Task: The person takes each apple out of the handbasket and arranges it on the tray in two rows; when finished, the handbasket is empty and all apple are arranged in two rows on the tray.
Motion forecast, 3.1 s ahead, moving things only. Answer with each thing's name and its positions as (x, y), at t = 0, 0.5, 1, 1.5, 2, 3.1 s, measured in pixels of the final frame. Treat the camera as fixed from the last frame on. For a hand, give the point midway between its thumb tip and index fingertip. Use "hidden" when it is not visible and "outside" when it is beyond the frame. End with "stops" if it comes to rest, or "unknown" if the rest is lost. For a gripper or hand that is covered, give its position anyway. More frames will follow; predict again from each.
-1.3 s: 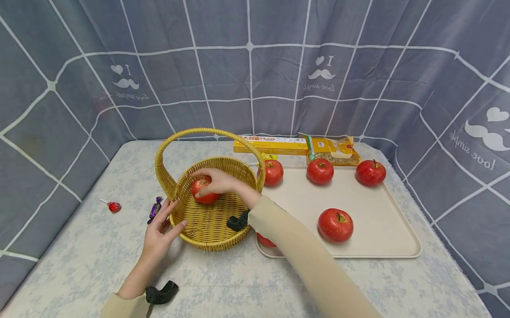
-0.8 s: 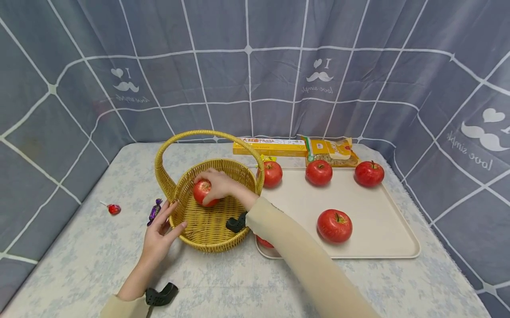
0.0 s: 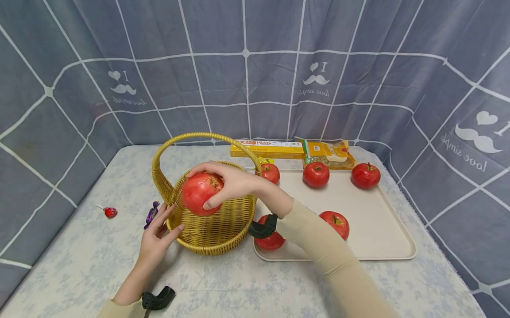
red apple: (202, 193) (290, 189) (364, 186) (384, 210) (392, 221) (401, 223)
right hand: (194, 191) (280, 187) (355, 183) (380, 207) (390, 216) (349, 210)

